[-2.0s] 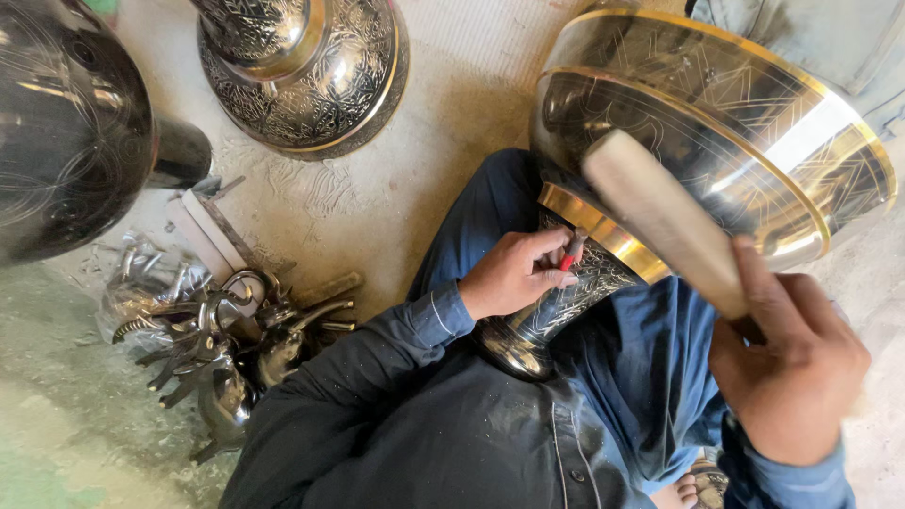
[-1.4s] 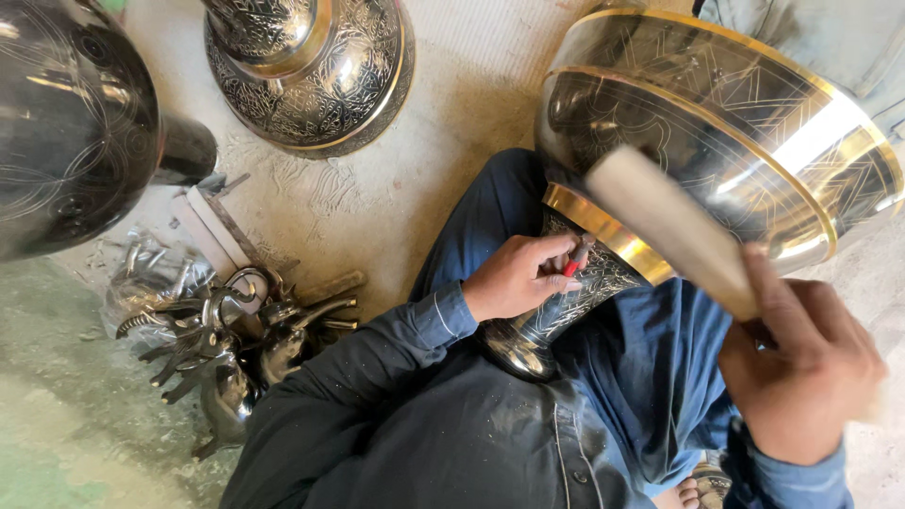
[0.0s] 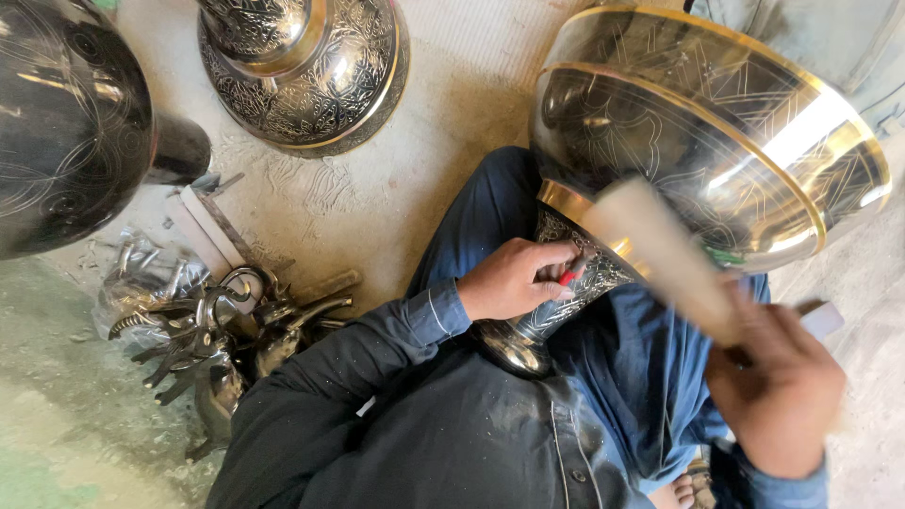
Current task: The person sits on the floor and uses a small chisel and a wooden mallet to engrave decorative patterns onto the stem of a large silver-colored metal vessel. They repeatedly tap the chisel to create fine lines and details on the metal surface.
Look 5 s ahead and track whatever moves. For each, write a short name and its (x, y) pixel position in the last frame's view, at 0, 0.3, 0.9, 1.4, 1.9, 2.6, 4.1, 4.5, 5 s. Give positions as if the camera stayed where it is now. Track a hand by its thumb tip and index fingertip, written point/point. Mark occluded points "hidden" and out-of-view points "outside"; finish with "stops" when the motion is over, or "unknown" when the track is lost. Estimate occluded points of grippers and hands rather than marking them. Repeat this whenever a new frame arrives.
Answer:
wooden mallet stick: (696, 287) (697, 311) (672, 316) (693, 280) (699, 307) (719, 281) (719, 267) (740, 311) (734, 332)
small chisel with red band: (573, 273) (577, 279) (591, 296) (584, 240) (605, 276) (598, 257) (597, 252) (608, 272) (607, 281)
left hand: (568, 295)/(569, 276) (574, 300)/(586, 270) (577, 318)/(602, 295) (583, 271)/(597, 234) (593, 293)/(633, 264) (588, 282)/(607, 256) (590, 278)/(612, 231) (583, 289)/(622, 259) (577, 295)/(620, 274)
right hand: (721, 349)/(734, 284) (730, 351)/(719, 291) (689, 360)/(703, 307) (681, 326)/(722, 277) (721, 359)/(744, 310) (764, 331)/(762, 277) (753, 328)/(762, 263) (725, 329)/(755, 283) (719, 346)/(742, 311)

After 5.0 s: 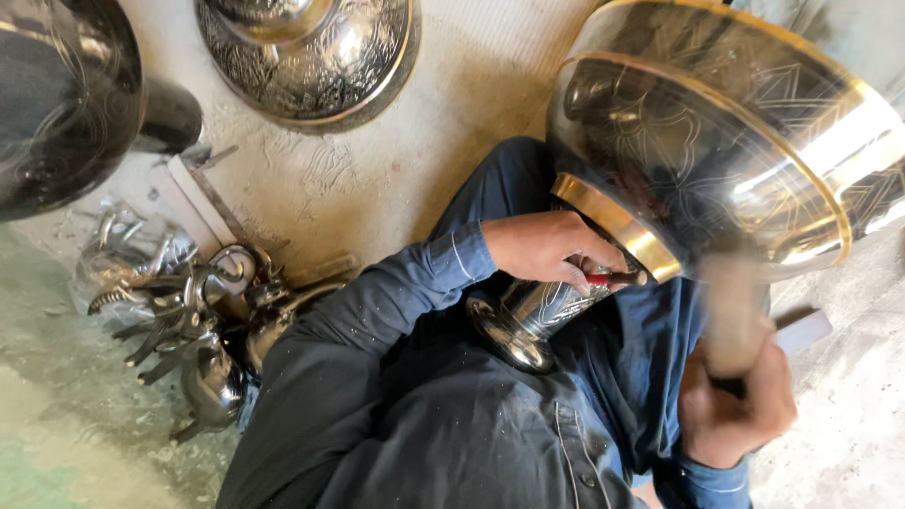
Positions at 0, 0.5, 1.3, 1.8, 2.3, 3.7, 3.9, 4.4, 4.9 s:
wooden mallet stick: (733, 336) (754, 291) (703, 309) (701, 313) (718, 299) (740, 257) (716, 273) (742, 322) (709, 325)
small chisel with red band: (609, 279) (592, 243) (599, 261) (609, 276) (602, 266) (582, 243) (589, 254) (604, 277) (599, 281)
left hand: (578, 291)/(623, 273) (589, 273)/(597, 246) (588, 282)/(621, 249) (586, 297)/(630, 273) (582, 290)/(617, 261) (581, 275)/(588, 244) (582, 282)/(599, 255) (579, 293)/(619, 265) (577, 298)/(617, 284)
right hand: (716, 349)/(744, 316) (718, 323)/(769, 280) (731, 366)/(746, 314) (713, 359)/(740, 316) (718, 331)/(757, 297) (734, 297)/(785, 238) (744, 330)/(759, 264) (718, 346)/(750, 314) (703, 332)/(716, 317)

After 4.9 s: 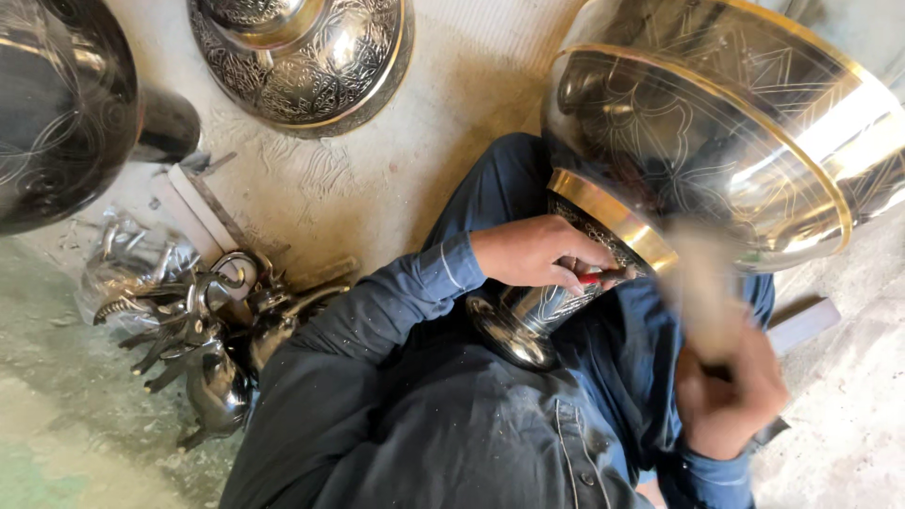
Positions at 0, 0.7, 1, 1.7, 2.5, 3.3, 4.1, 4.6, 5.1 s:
wooden mallet stick: (713, 318) (722, 287) (737, 327) (696, 285) (687, 230) (706, 294) (706, 333) (747, 301) (749, 333)
small chisel with red band: (600, 277) (597, 264) (610, 279) (591, 265) (570, 251) (596, 273) (601, 290) (587, 262) (607, 291)
left hand: (578, 295)/(618, 279) (588, 283)/(618, 244) (583, 299)/(622, 280) (581, 289)/(609, 257) (567, 281)/(569, 259) (581, 289)/(614, 249) (572, 306)/(619, 282) (581, 287)/(603, 248) (579, 309)/(610, 296)
right hand: (707, 325)/(719, 309) (731, 329)/(761, 271) (721, 336)/(734, 322) (720, 330)/(732, 279) (722, 272)/(714, 212) (727, 335)/(748, 284) (696, 339)/(709, 323) (700, 329)/(756, 290) (699, 336)/(738, 329)

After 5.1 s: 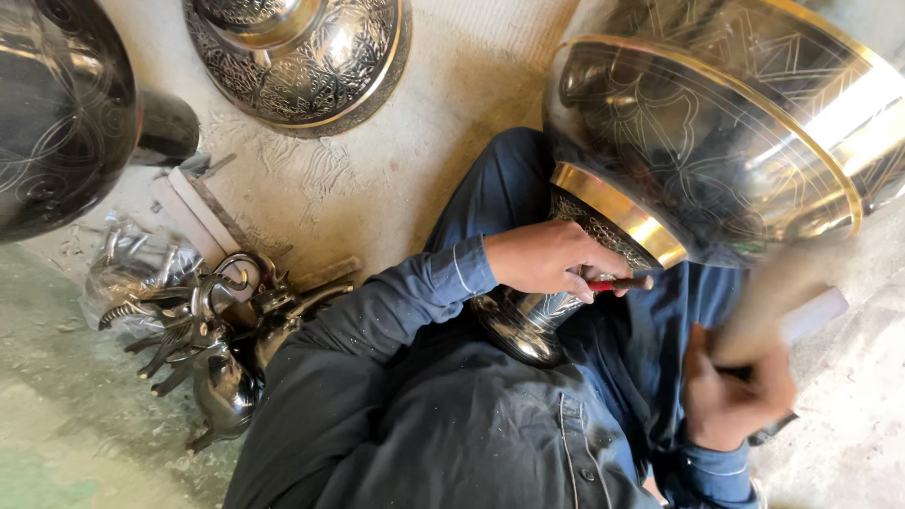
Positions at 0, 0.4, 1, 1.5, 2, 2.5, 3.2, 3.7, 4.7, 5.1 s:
wooden mallet stick: (756, 322) (733, 276) (681, 250) (690, 263) (687, 280) (702, 304) (746, 282) (687, 306) (753, 302) (768, 273)
small chisel with red band: (612, 284) (591, 264) (563, 252) (568, 253) (523, 233) (543, 250) (603, 243) (582, 256) (630, 268) (605, 255)
large engraved metal vessel with gold bands: (693, 146) (693, 146) (693, 146) (693, 146) (705, 155) (711, 180) stops
left hand: (584, 303)/(616, 288) (583, 288)/(603, 261) (571, 279)/(564, 258) (572, 280)/(569, 259) (538, 241)/(531, 226) (564, 268)/(555, 247) (615, 268)/(601, 252) (600, 271)/(586, 250) (631, 293)/(632, 270) (619, 282)/(605, 263)
right hand: (706, 327)/(746, 319) (724, 305)/(749, 268) (734, 264)/(697, 222) (747, 300)/(708, 235) (641, 325)/(670, 300) (656, 353)/(688, 310) (814, 322)/(794, 259) (711, 323)/(674, 249) (824, 347)/(809, 301) (847, 337)/(818, 279)

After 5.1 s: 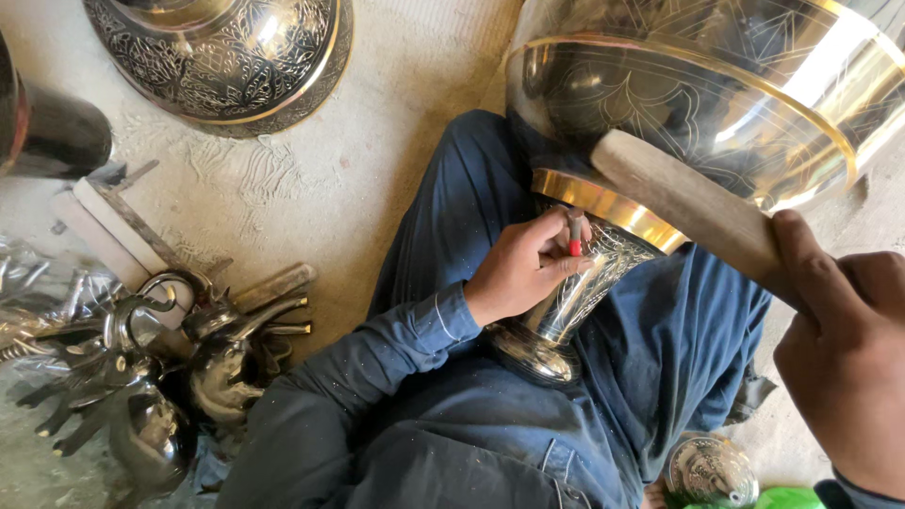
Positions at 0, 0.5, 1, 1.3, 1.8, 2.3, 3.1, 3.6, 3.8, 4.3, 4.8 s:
wooden mallet stick: (738, 238) (689, 246) (677, 296) (735, 241) (681, 253) (659, 306) (720, 273) (723, 288) (725, 283) (725, 261) (704, 264)
small chisel with red band: (575, 239) (567, 246) (567, 246) (567, 246) (563, 254) (572, 256) (588, 260) (609, 270) (606, 270) (576, 253) (560, 259)
left hand: (593, 264)/(577, 247) (588, 268)/(566, 254) (572, 281)/(569, 264) (583, 273)/(578, 241) (581, 274)/(562, 262) (556, 289)/(550, 270) (589, 286)/(589, 263) (608, 293)/(615, 268) (605, 291)/(604, 269) (585, 278)/(591, 242) (578, 279)/(560, 265)
right hand: (822, 292)/(788, 236) (776, 282)/(741, 219) (716, 322)/(674, 265) (810, 301)/(753, 223) (772, 310)/(732, 238) (711, 330)/(660, 277) (793, 336)/(781, 278) (798, 355)/(795, 290) (793, 350)/(787, 285) (792, 316)/(783, 256) (765, 312)/(740, 262)

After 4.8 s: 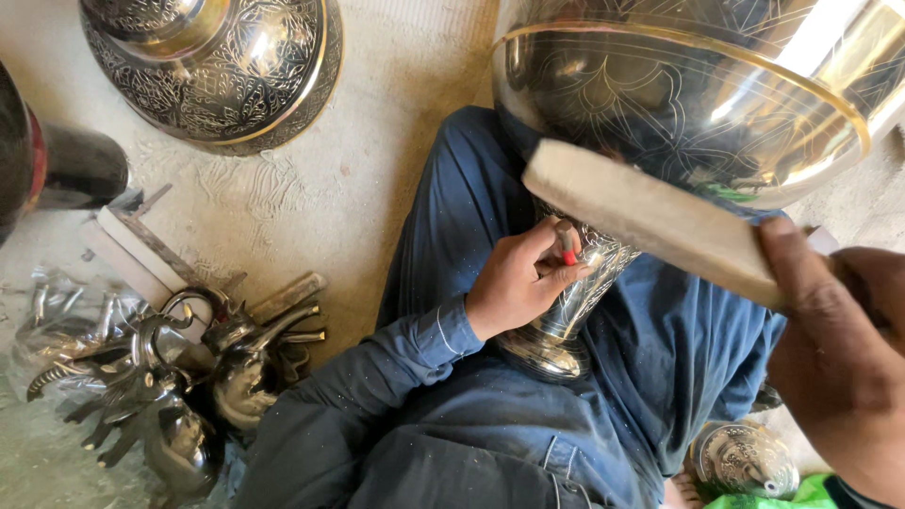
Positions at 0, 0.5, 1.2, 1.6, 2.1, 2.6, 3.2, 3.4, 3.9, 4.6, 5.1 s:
wooden mallet stick: (714, 247) (659, 291) (730, 236) (684, 281) (657, 312) (657, 314) (792, 270) (780, 273) (734, 266) (686, 271) (664, 314)
small chisel with red band: (567, 250) (568, 251) (570, 252) (557, 268) hidden hidden (623, 266) (621, 269) (583, 256) (564, 266) hidden
left hand: (586, 270)/(568, 257) (563, 285)/(561, 258) (586, 276)/(582, 248) (577, 278)/(565, 263) (558, 296)/(556, 273) (561, 286)/(562, 266) (616, 293)/(626, 262) (613, 295)/(630, 265) (592, 282)/(598, 249) (582, 285)/(567, 271) (571, 301)/(570, 280)
right hand: (784, 294)/(752, 243) (755, 337)/(692, 276) (816, 283)/(789, 232) (777, 333)/(724, 268) (760, 355)/(697, 304) (755, 344)/(711, 297) (805, 342)/(821, 277) (789, 342)/(799, 284) (787, 323)/(780, 262) (776, 329)/(748, 261) (758, 375)/(705, 303)

